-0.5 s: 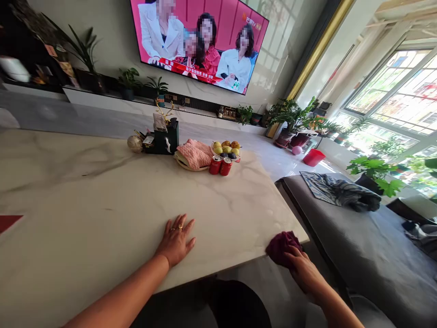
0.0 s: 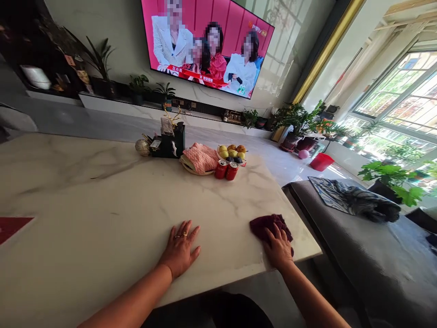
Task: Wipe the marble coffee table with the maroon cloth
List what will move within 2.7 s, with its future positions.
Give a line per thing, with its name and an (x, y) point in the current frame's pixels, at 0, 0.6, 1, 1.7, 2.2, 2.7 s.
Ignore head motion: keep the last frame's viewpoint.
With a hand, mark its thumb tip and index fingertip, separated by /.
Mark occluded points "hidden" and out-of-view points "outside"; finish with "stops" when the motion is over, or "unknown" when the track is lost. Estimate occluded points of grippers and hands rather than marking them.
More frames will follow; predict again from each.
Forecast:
maroon cloth: (270, 229) (253, 176) (249, 187) (274, 238) (252, 187) (223, 192)
right hand: (265, 243)/(263, 229) (249, 176)/(250, 169) (253, 198)/(246, 189) (285, 245)/(275, 224) (243, 192)/(244, 187) (229, 206)/(218, 197)

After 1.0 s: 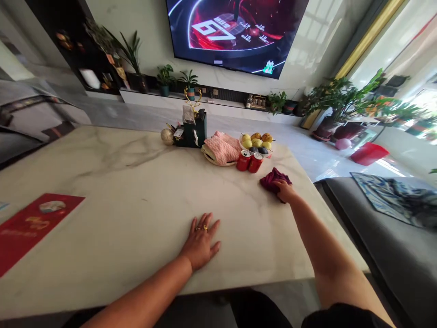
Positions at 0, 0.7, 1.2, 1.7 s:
maroon cloth: (274, 181) (308, 247) (278, 181) (245, 185)
right hand: (279, 195)/(272, 183) (323, 259)/(309, 230) (268, 186)/(269, 181) (252, 201)/(240, 191)

